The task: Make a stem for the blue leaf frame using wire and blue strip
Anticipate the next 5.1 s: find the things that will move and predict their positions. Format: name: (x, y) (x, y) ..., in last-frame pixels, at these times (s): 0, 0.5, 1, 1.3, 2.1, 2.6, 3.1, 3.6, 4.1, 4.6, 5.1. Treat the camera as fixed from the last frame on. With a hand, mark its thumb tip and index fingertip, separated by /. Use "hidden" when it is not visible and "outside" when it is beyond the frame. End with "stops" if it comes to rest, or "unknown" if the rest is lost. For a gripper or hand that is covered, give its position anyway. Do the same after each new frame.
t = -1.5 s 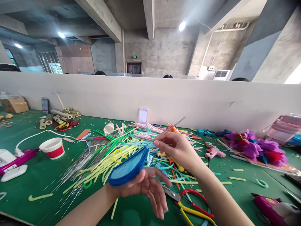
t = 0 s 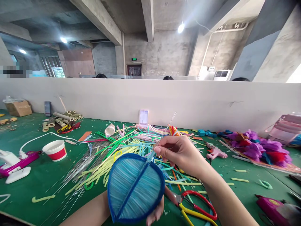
blue leaf frame with strip-wrapped wire stem: (136, 187) (139, 157) (154, 157) (150, 162) (153, 185) (147, 165) (153, 142) (149, 157) (147, 155) (153, 171) (153, 166)
left hand: (162, 183)/(173, 207) (145, 160)/(174, 191) (138, 144)/(145, 152) (144, 150)/(143, 145) (152, 159)/(155, 163) (145, 164)/(165, 179) (139, 153)/(142, 148) (140, 150)/(143, 140) (142, 155)/(141, 139) (152, 166)/(154, 150) (146, 159)/(148, 143)
right hand: (152, 149)/(156, 155) (158, 137)/(160, 143) (160, 144)/(163, 150) (157, 147)/(160, 153) (158, 147)/(158, 151) (167, 131)/(169, 136) (173, 127)/(174, 132) (160, 146)/(159, 150) (157, 149)/(155, 152) (155, 147)/(156, 150) (159, 140)/(160, 146)

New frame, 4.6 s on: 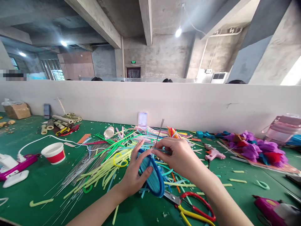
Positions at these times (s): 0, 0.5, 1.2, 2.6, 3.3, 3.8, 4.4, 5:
blue leaf frame with strip-wrapped wire stem: (151, 173) (151, 168) (148, 161) (146, 152) (152, 181) (143, 148) (146, 138) (157, 174)
left hand: (151, 168)/(152, 152) (144, 161)/(146, 145) (150, 167)/(150, 150) (136, 155)/(138, 144) (146, 166)/(150, 163) (142, 160)/(144, 153) (137, 149)/(138, 142) (144, 150)/(146, 142)
right hand: (153, 149)/(154, 152) (157, 141)/(158, 147) (173, 126)/(172, 132) (158, 142)/(159, 147) (164, 129)/(164, 136) (173, 124)/(175, 130) (168, 130)/(168, 133) (155, 147)/(160, 154)

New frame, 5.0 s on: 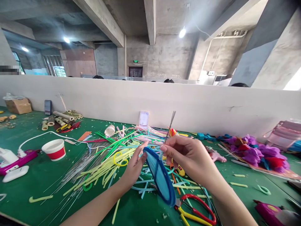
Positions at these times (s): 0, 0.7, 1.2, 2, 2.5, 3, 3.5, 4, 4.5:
blue leaf frame with strip-wrapped wire stem: (159, 175) (143, 161) (151, 155) (146, 142) (149, 145) (150, 168) (159, 171) (157, 168) (144, 200)
left hand: (146, 150)/(148, 142) (153, 168)/(161, 178) (154, 171)/(162, 182) (142, 153)/(144, 151) (140, 156)/(144, 145) (142, 160)/(150, 146) (162, 195)/(155, 153) (152, 161)/(154, 163) unknown
right hand: (159, 148)/(164, 155) (168, 131)/(170, 137) (177, 126)/(179, 131) (174, 130)/(177, 135) (173, 131)/(173, 136) (159, 146)/(158, 152) (161, 141)/(158, 144) (166, 144)/(162, 146) (156, 162)/(159, 160)

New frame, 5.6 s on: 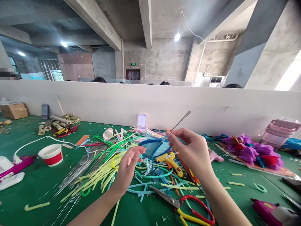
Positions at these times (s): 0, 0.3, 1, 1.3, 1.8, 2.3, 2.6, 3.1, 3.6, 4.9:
blue leaf frame with strip-wrapped wire stem: (155, 147) (149, 162) (147, 182) (136, 176) (127, 151) (156, 160) (160, 193) (163, 190) (134, 190) (141, 144)
left hand: (139, 150)/(144, 149) (140, 154)/(144, 146) (144, 172)/(156, 178) (141, 173)/(152, 181) (136, 158)/(138, 156) (135, 147)/(137, 140) (132, 159)/(156, 157) (147, 160)/(154, 162) (151, 169)/(158, 182) (145, 164)/(147, 147)
right hand: (167, 132)/(169, 138) (156, 149)/(157, 154) (165, 132)/(164, 139) (164, 135)/(163, 139) (163, 135)/(162, 138) (161, 136)/(163, 140) (159, 140)/(159, 147) (165, 134)/(164, 140) (164, 138)/(162, 139) (173, 127)/(171, 129)

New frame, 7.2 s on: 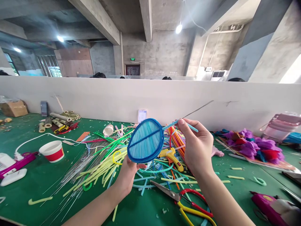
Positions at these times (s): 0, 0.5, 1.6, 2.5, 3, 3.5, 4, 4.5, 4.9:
blue leaf frame with strip-wrapped wire stem: (146, 141) (145, 144) (156, 149) (151, 138) (151, 136) (154, 143) stops
left hand: (143, 153)/(141, 146) (139, 148)/(139, 146) (142, 153)/(144, 146) (136, 144)/(134, 136) (138, 148)/(140, 145) (139, 145)/(137, 141) (140, 150)/(140, 145) (140, 146)/(139, 145) (139, 146)/(137, 141)
right hand: (180, 120)/(181, 121) (179, 120)/(180, 122) (189, 116)/(188, 116) (184, 118)/(185, 118) (188, 117)/(189, 117) (185, 118)/(186, 118) (189, 116)/(188, 117) (186, 117)/(186, 118) (185, 117)/(184, 117)

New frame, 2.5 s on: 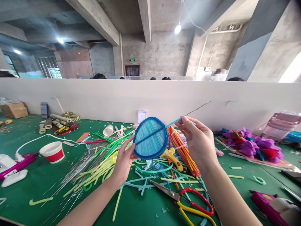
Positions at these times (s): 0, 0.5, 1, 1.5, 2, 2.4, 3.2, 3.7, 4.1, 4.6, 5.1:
blue leaf frame with strip-wrapped wire stem: (150, 138) (150, 136) (153, 143) (152, 143) (153, 141) (152, 141) (153, 140) (153, 144) (153, 136) (152, 140) (150, 137)
left hand: (136, 144)/(134, 137) (138, 148)/(140, 146) (138, 145)/(137, 142) (139, 150)/(140, 145) (139, 146)/(139, 146) (138, 146)/(137, 142) (137, 144)/(138, 146) (136, 145)/(140, 144) (137, 145)/(135, 151) (138, 146)/(138, 143) (137, 150)/(135, 154)
right hand: (183, 118)/(184, 118) (186, 117)/(187, 117) (183, 118)/(184, 118) (187, 116)/(186, 117) (184, 117)/(184, 118) (183, 117)/(182, 117) (185, 117)/(184, 117) (185, 116)/(184, 117) (189, 115)/(188, 116) stops

